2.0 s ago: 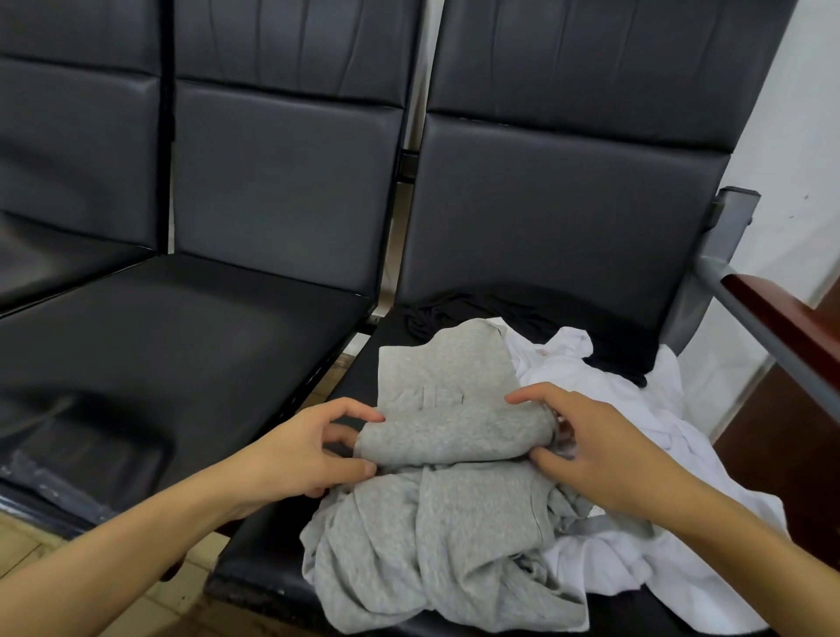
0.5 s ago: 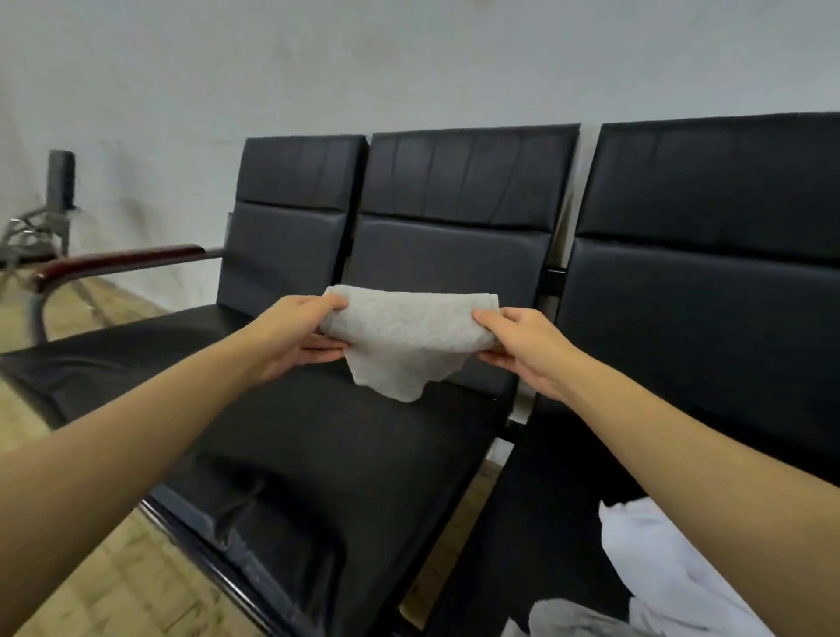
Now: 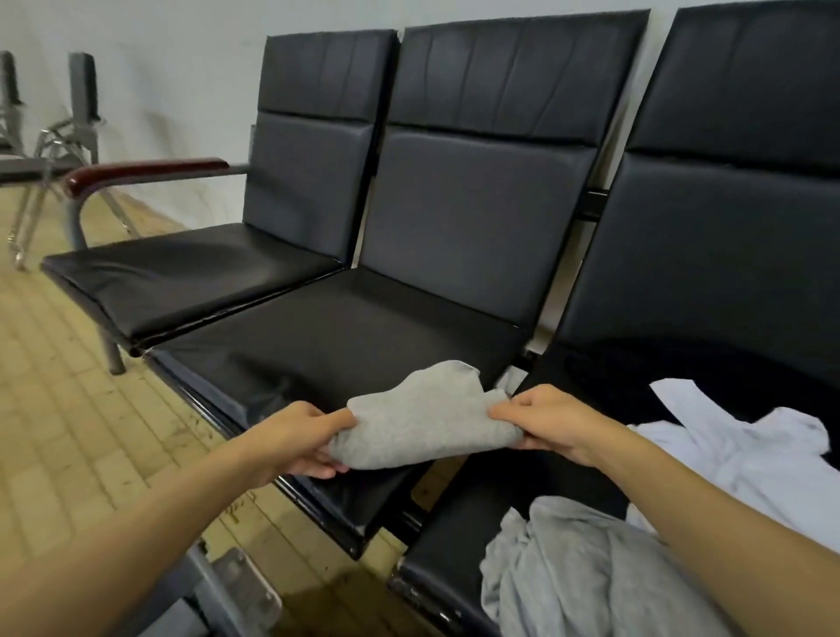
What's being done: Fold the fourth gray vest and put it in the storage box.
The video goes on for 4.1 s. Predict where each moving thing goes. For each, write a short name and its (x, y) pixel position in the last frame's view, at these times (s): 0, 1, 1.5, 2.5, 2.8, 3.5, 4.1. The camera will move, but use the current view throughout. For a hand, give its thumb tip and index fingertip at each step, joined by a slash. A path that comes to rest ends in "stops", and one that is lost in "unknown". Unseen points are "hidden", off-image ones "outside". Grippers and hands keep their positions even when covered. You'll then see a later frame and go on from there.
gray vest: (427, 420) (422, 412) (417, 405) (390, 413) (399, 417) (211, 557) outside
left hand: (354, 418)/(348, 447) (362, 453)/(363, 419) (352, 397)/(350, 422) (360, 403)/(340, 416) (382, 453)/(389, 389) (189, 572)/(207, 524) outside
right hand: (487, 411)/(495, 429) (491, 405)/(479, 397) (479, 369)/(477, 380) (430, 428)/(421, 380) (433, 430)/(422, 399) (295, 576)/(250, 512) outside

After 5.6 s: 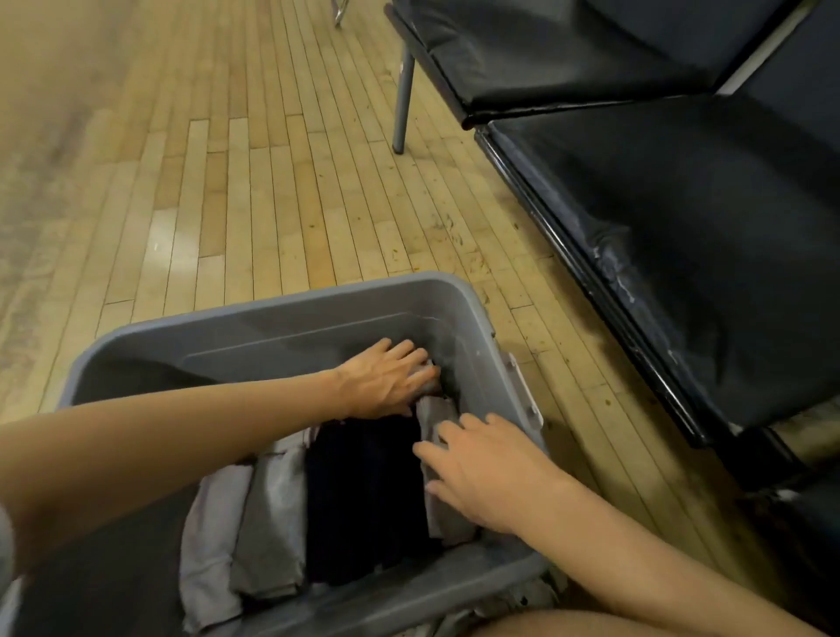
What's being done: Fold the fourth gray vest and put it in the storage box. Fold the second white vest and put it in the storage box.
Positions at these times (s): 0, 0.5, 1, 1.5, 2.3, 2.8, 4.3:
gray vest: (441, 462) (561, 536) hidden hidden hidden hidden hidden
left hand: (418, 410)/(435, 361) (783, 252)/(797, 149) unknown
right hand: (429, 476)/(425, 438) outside unknown

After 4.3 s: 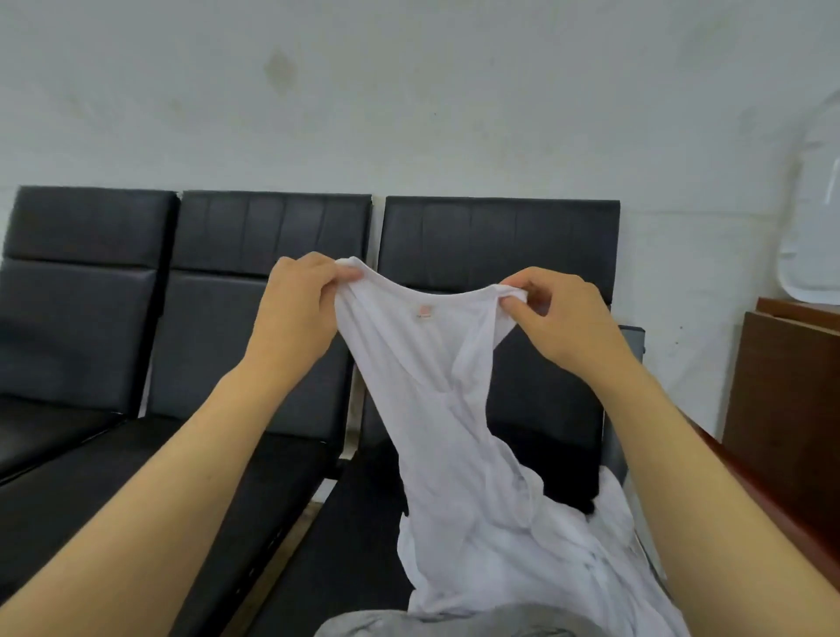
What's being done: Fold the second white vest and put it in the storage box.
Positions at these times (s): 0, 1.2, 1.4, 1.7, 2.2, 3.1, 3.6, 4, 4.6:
white vest: (453, 453) (455, 478) (458, 482) (451, 479) (408, 434) (379, 452) (395, 476) (394, 497) (394, 498)
left hand: (324, 287)/(356, 274) (416, 432)/(421, 425) (410, 423)/(419, 429) (377, 346)/(394, 361) (230, 202)/(235, 203) (269, 234)/(288, 243) (324, 225)/(351, 265) (390, 262)/(412, 279) (401, 274)/(412, 293)
right hand: (503, 296)/(496, 291) (468, 256)/(466, 252) (469, 256)/(470, 251) (480, 255)/(479, 253) (443, 242)/(426, 233) (463, 252)/(447, 248) (449, 254)/(434, 257) (414, 259)/(404, 257) (402, 267)/(398, 266)

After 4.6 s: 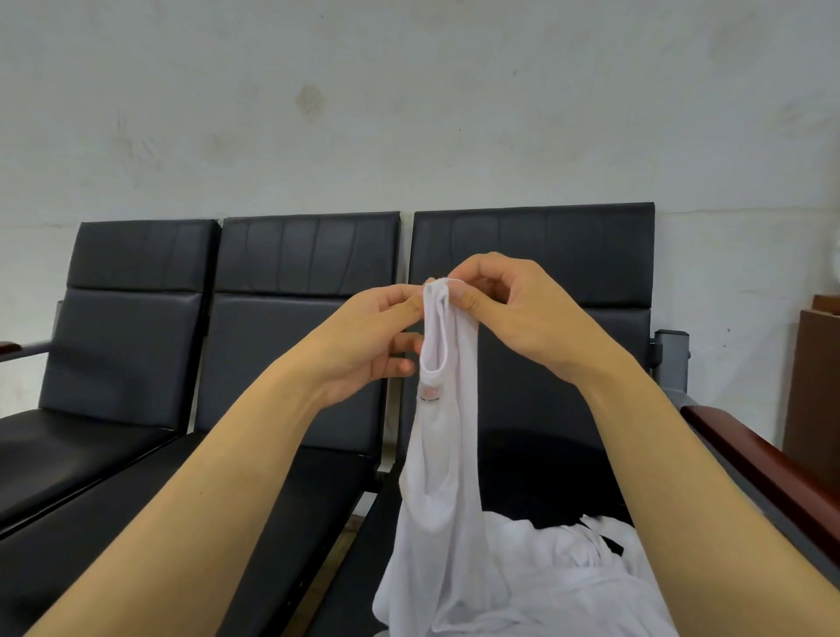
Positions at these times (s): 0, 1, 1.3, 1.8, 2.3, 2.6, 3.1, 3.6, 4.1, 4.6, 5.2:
white vest: (437, 512) (465, 475) (486, 497) (495, 500) (521, 503) (514, 512) (530, 454) (467, 457) (428, 436) (416, 474) (413, 478)
left hand: (442, 291)/(451, 309) (440, 296)/(426, 276) (482, 386)/(473, 363) (482, 398)/(492, 400) (519, 423)/(523, 422) (499, 412)/(510, 423) (453, 289)/(443, 312) (371, 280)/(371, 261) (311, 258)/(318, 241) (343, 283)/(344, 294) (327, 300)/(339, 307)
right hand: (443, 284)/(438, 284) (511, 232)/(505, 237) (513, 229)/(507, 230) (522, 229)/(520, 225) (541, 238)/(541, 234) (537, 257)/(539, 253) (514, 299)/(510, 287) (467, 402)/(455, 395) (420, 358)/(422, 357) (389, 417)/(381, 410) (389, 408)/(384, 400)

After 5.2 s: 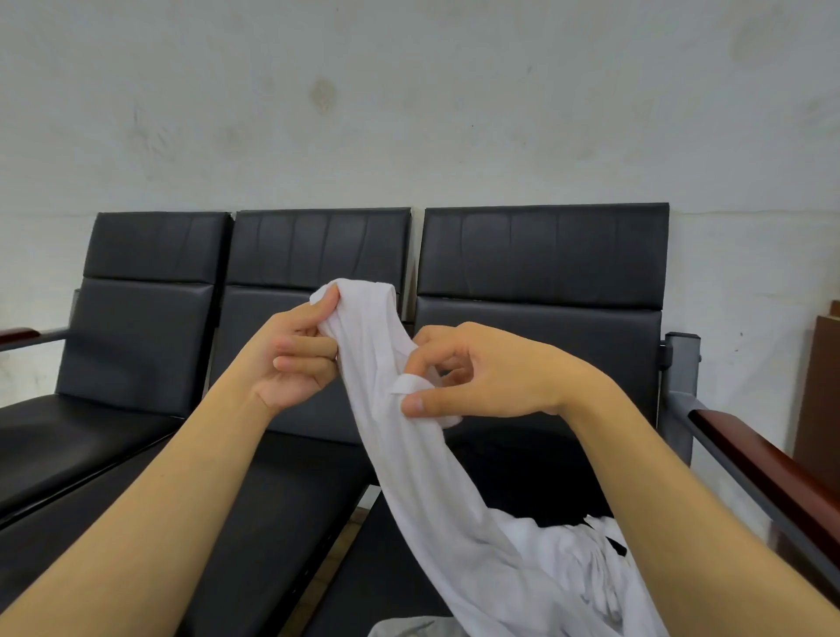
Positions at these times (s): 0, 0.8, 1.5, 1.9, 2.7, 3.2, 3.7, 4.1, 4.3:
white vest: (420, 473) (404, 458) (397, 466) (398, 466) (449, 341) (501, 268) (495, 359) (479, 403) (480, 462)
left hand: (339, 294)/(351, 302) (302, 296)/(312, 290) (300, 300)/(310, 295) (301, 295)/(315, 288) (304, 94)/(285, 104) outside (366, 81)/(363, 141) (407, 162)/(389, 237) (437, 321)/(433, 327)
right hand: (399, 403)/(393, 395) (415, 383)/(420, 382) (397, 410)/(405, 407) (416, 396)/(413, 400) (524, 135)/(553, 173) outside (603, 128)/(639, 170) (577, 185)/(591, 204) (571, 293)/(575, 282)

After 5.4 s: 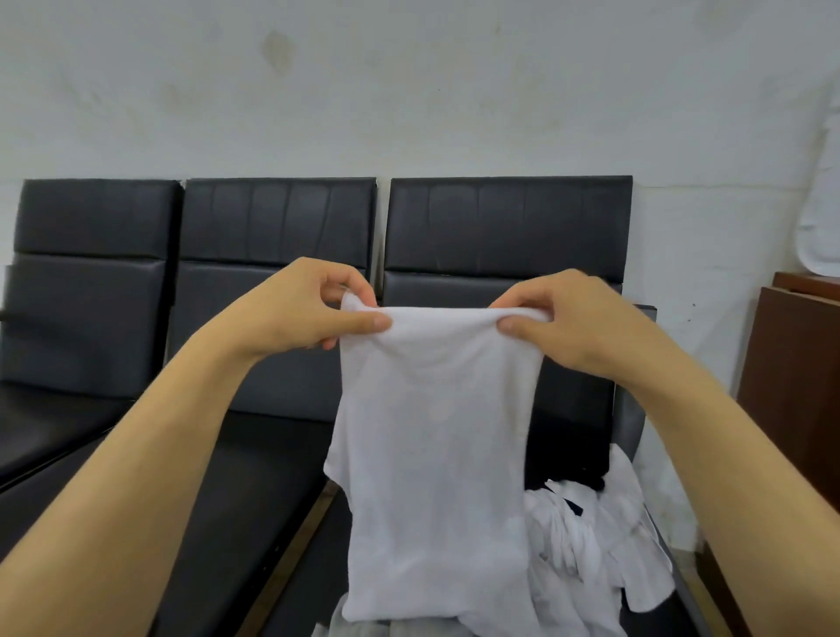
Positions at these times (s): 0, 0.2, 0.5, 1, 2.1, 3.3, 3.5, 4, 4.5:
white vest: (436, 460) (446, 462) (436, 403) (443, 355) (453, 607) (452, 557) (454, 566) (454, 565) (447, 539)
left hand: (392, 316)/(375, 317) (367, 321)/(363, 318) (371, 241)/(368, 248) (368, 299)/(366, 309) outside/(347, 606) (369, 561)/(377, 554) (378, 568)/(375, 557) (397, 630)/(401, 574) (389, 553)/(392, 544)
right hand: (504, 317)/(487, 319) (513, 298)/(506, 303) (499, 244)/(506, 258) (523, 290)/(522, 302) (549, 635)/(538, 613) (518, 520)/(504, 523) (524, 554)/(510, 550) (524, 593)/(497, 557) (500, 501)/(490, 490)

